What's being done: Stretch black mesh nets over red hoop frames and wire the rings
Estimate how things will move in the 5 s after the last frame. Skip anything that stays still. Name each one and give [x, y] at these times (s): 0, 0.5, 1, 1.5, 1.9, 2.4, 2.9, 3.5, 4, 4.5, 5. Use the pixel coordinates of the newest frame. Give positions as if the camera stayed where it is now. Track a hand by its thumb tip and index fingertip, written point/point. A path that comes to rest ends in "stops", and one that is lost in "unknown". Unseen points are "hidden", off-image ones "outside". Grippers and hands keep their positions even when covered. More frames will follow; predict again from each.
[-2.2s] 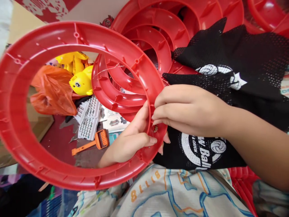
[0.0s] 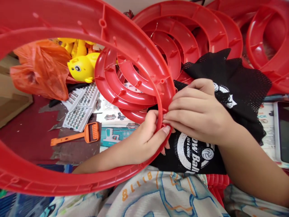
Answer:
red plastic hoop frame: [86, 21] [78, 17] [84, 45] [94, 41] [90, 49] [106, 64] [74, 32] [71, 30] [67, 45] [63, 45] [73, 55]
thin LED light wire: [154, 29] [180, 82] [170, 125] [167, 122] [163, 117] [164, 119] [181, 81] [183, 83] [185, 85] [182, 86] [181, 86]
left hand: [169, 127]/[166, 123] [170, 131]/[171, 122] [174, 143]/[174, 122] [170, 134]/[170, 123] [170, 131]/[168, 122] [168, 120]/[165, 111] [165, 130]/[163, 114] [167, 134]/[165, 120] [167, 130]/[164, 114] [167, 129]/[168, 115] [171, 134]/[169, 127]
right hand: [166, 118]/[165, 117] [174, 117]/[175, 112] [175, 119]/[173, 124] [171, 123]/[171, 124] [165, 122]/[169, 118] [164, 123]/[167, 119] [171, 127]/[170, 124] [168, 123]/[172, 119] [168, 121]/[174, 117] [176, 128]/[170, 129] [167, 124]/[169, 122]

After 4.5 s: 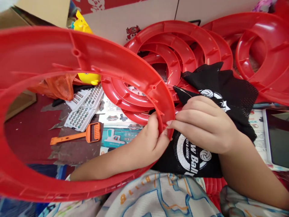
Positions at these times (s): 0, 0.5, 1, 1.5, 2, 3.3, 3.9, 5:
red plastic hoop frame: [86, 53] [92, 61] [88, 61] [88, 60] [96, 64] [102, 71] [98, 73] [98, 76]
thin LED light wire: [182, 91] [181, 91] [178, 93] [178, 94] [180, 96] [189, 85] [199, 91] [194, 84]
left hand: [168, 129]/[169, 116] [171, 134]/[170, 127] [171, 129]/[168, 118] [170, 130]/[168, 124] [175, 134]/[174, 130] [172, 130]/[172, 117] [166, 129]/[162, 128] [170, 130]/[166, 117]
right hand: [176, 126]/[171, 128] [168, 123]/[170, 122] [167, 125]/[168, 123] [173, 124]/[169, 125] [174, 124]/[171, 128] [171, 124]/[175, 124] [170, 125]/[168, 126] [177, 122]/[173, 121]

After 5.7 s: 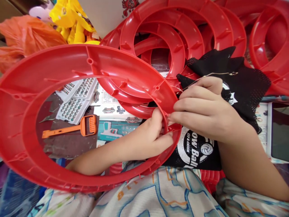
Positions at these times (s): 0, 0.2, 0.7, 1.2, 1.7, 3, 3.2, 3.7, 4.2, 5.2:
red plastic hoop frame: [90, 60] [93, 60] [93, 64] [91, 64] [95, 67] [61, 61] [62, 62] [54, 65] [68, 69] [76, 50]
thin LED light wire: [205, 76] [207, 76] [208, 76] [216, 79] [220, 78] [200, 76] [198, 75] [191, 57] [212, 64] outside
left hand: [169, 133]/[168, 120] [172, 136]/[173, 119] [168, 127]/[169, 118] [172, 137]/[174, 127] [175, 128]/[171, 119] [150, 108]/[143, 103] [150, 109]/[143, 104] [151, 107]/[144, 101] [169, 122]/[162, 113] [175, 121]/[173, 111]
right hand: [174, 118]/[173, 116] [175, 118]/[176, 118] [173, 118]/[183, 111] [179, 116]/[174, 119] [178, 115]/[176, 113] [288, 28]/[276, 37] [263, 39]/[258, 38] [180, 89]/[186, 91] [159, 104]/[158, 103] [171, 110]/[175, 105]

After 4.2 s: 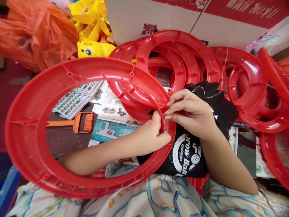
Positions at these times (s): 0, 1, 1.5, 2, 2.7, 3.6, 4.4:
red plastic hoop frame: [93, 69] [118, 63] [129, 78] [124, 78] [128, 83] [137, 87] [131, 78]
thin LED light wire: [208, 95] [250, 124] [228, 120] [212, 105] [207, 104] [212, 109] [199, 124]
left hand: [167, 132]/[163, 122] [174, 131]/[173, 123] [169, 144]/[167, 141] [175, 145]/[173, 142] [169, 138]/[168, 134] [176, 133]/[174, 123] [190, 142]/[185, 133]
right hand: [165, 115]/[166, 115] [175, 122]/[180, 119] [173, 129]/[171, 128] [167, 128]/[169, 127] [168, 132]/[169, 132] [178, 125]/[177, 122] [178, 130]/[182, 130]

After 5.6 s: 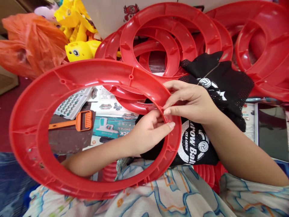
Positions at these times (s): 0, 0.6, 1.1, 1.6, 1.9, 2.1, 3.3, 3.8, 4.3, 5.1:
red plastic hoop frame: [97, 71] [112, 66] [124, 77] [120, 75] [116, 57] [110, 61] [108, 66] [115, 72] [115, 73] [103, 70]
thin LED light wire: [205, 77] [216, 75] [204, 45] [180, 44] [200, 70] [191, 58] [171, 90] [158, 81] [155, 78] [230, 75]
left hand: [177, 125]/[174, 120] [177, 128]/[175, 122] [184, 135]/[181, 127] [177, 118]/[175, 107] [175, 125]/[179, 115] [171, 122]/[174, 113] [169, 122]/[170, 111] [172, 132]/[170, 126] [175, 130]/[172, 124] [166, 122]/[166, 115]
right hand: [163, 113]/[164, 110] [172, 110]/[171, 105] [165, 113]/[167, 107] [166, 109]/[167, 102] [171, 113]/[172, 105] [166, 110]/[168, 110] [161, 111]/[164, 107] [158, 109]/[162, 106] [158, 106]/[162, 106] [166, 113]/[162, 101]

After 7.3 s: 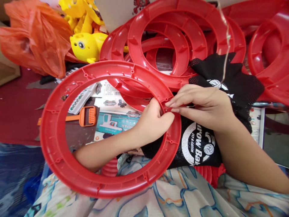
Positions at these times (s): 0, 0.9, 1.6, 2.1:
red plastic hoop frame: [111, 69] [109, 68] [114, 69] [121, 72]
thin LED light wire: [227, 57] [194, 69] [210, 76] [209, 69]
left hand: [170, 111]/[167, 106] [173, 114]/[167, 108] [174, 117]/[170, 111] [173, 123]/[170, 115]

